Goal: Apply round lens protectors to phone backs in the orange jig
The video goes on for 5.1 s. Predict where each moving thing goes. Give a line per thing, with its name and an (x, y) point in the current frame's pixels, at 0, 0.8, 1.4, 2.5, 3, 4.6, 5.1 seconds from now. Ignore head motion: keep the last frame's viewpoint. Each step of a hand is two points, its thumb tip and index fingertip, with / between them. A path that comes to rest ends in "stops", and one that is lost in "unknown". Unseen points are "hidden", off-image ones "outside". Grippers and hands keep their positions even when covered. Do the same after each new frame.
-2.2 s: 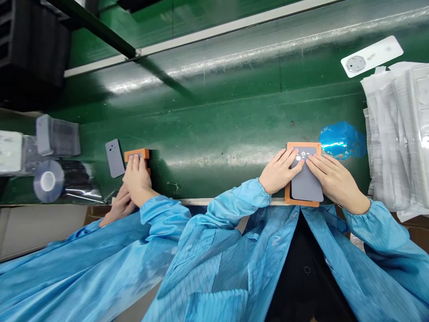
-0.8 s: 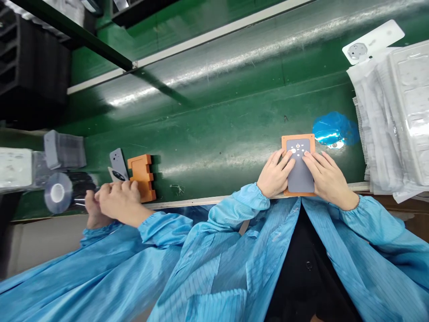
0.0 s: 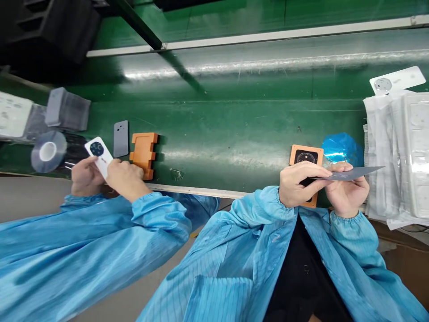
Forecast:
white phone back with grey inner side: (347, 174) (373, 169) (380, 188) (337, 81) stops
bunch of blue film scraps: (342, 149) (342, 149) (342, 149) (342, 149) (335, 147) hidden (323, 208)
left hand: (332, 183)/(329, 178) (320, 177)/(316, 177) (329, 190)/(328, 186) (289, 161)/(290, 153) (318, 195)/(316, 186) unknown
right hand: (353, 172)/(339, 167) (326, 176)/(332, 175) (327, 186)/(333, 182) (338, 168)/(352, 156) (335, 159)/(353, 143) (318, 201)/(314, 187) (320, 221)/(318, 207)

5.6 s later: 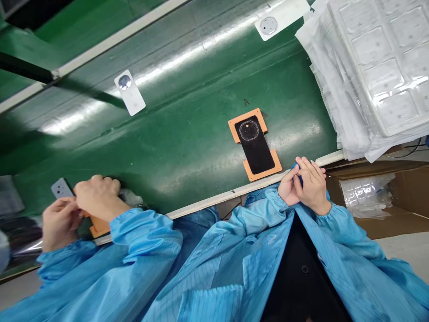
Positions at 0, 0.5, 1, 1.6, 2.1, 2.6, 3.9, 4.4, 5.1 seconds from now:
bunch of blue film scraps: (297, 172) (317, 188) (321, 191) (327, 195) (320, 191) (319, 185) hidden (325, 191) (367, 192)
right hand: (298, 177)/(293, 173) (312, 186)/(314, 180) (326, 189)/(321, 186) (337, 180)/(332, 178) (321, 199)/(323, 187) (315, 192)/(316, 178) (306, 197)/(303, 186) (317, 197)/(313, 193) unknown

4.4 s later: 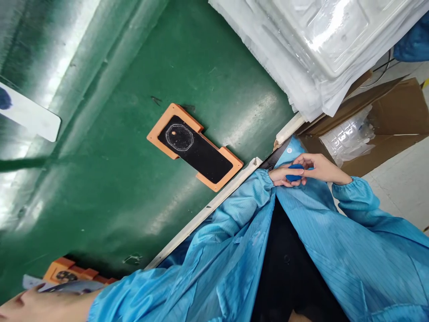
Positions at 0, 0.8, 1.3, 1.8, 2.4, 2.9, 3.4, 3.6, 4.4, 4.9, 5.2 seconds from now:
white phone back with grey inner side: (25, 112) (25, 112) (25, 112) (25, 112) outside outside (140, 116) (169, 107) outside outside (134, 155)
bunch of blue film scraps: (294, 172) (343, 144) (362, 134) (362, 134) (362, 134) (362, 134) hidden hidden hidden hidden hidden
round lens protector: hidden hidden hidden hidden hidden hidden hidden hidden (141, 133) (49, 157) (49, 157)
left hand: (305, 172)/(307, 174) (303, 157)/(308, 161) (305, 201)/(309, 192) outside outside (77, 127)/(111, 140) (148, 132)/(167, 138) (171, 129)/(185, 135) (56, 203)/(70, 197) outside/(50, 179) (77, 152)/(121, 150)

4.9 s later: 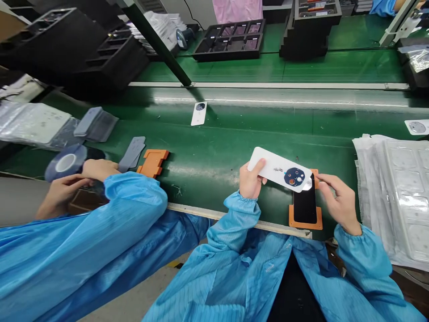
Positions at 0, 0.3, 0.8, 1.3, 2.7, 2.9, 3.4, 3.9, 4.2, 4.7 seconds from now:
white phone back with grey inner side: (280, 170) (294, 186) (296, 174) (298, 182) (303, 182) (277, 162) (307, 180) (281, 163) (289, 178) (309, 196)
round blue backing film: hidden hidden hidden hidden hidden hidden hidden (326, 172) (332, 180) (331, 179)
left hand: (266, 159)/(265, 165) (304, 183)/(298, 184) (296, 176)/(298, 172) (298, 186)/(308, 187) (301, 186)/(305, 177) (276, 165)/(281, 159) (305, 192)/(310, 174) (277, 165)/(280, 160) (291, 184)/(296, 173) (298, 199)/(308, 191)
right hand: (316, 185)/(311, 177) (297, 196)/(299, 197) (312, 181)/(314, 179) (315, 182)/(310, 181) (318, 179)/(316, 181) (336, 179)/(334, 180) (313, 178)/(310, 178) (333, 180)/(333, 182) (339, 186)/(338, 184) (321, 200)/(309, 189)

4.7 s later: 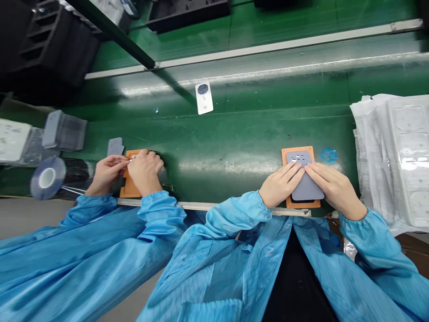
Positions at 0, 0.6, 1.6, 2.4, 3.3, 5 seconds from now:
white phone back with grey inner side: (304, 176) (303, 178) (302, 179) (338, 181) (345, 177) (358, 65)
left hand: (293, 181)/(304, 171) (292, 176)/(298, 169) (289, 189)/(297, 176) (300, 186)/(298, 164) (311, 184)/(302, 185) (298, 191)/(299, 186)
right hand: (317, 179)/(303, 169) (311, 176)/(299, 163) (317, 188)/(300, 169) (329, 188)/(329, 183) (308, 185)/(313, 184) outside

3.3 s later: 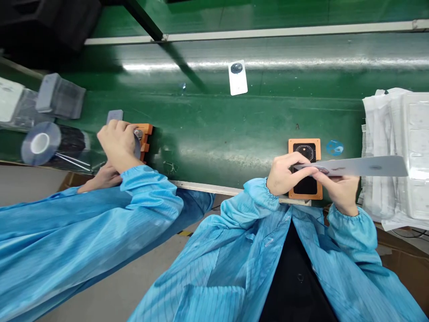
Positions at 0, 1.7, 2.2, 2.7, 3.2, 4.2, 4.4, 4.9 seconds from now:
white phone back with grey inner side: (352, 166) (392, 47) stops
white phone back with grey inner side: (237, 78) (237, 78) (237, 78) (257, 66) (281, 58) (305, 154) (302, 150) (305, 144)
round lens protector: hidden hidden hidden (313, 161) (304, 153) hidden hidden (309, 152)
left hand: (319, 169)/(309, 171) (300, 180)/(301, 176) (301, 140)/(306, 129) (273, 91)/(256, 71) (273, 69)/(266, 63) (318, 150)/(308, 154) (311, 151)/(306, 153) (299, 150)/(309, 151)
right hand: (314, 171)/(318, 171) outside unknown

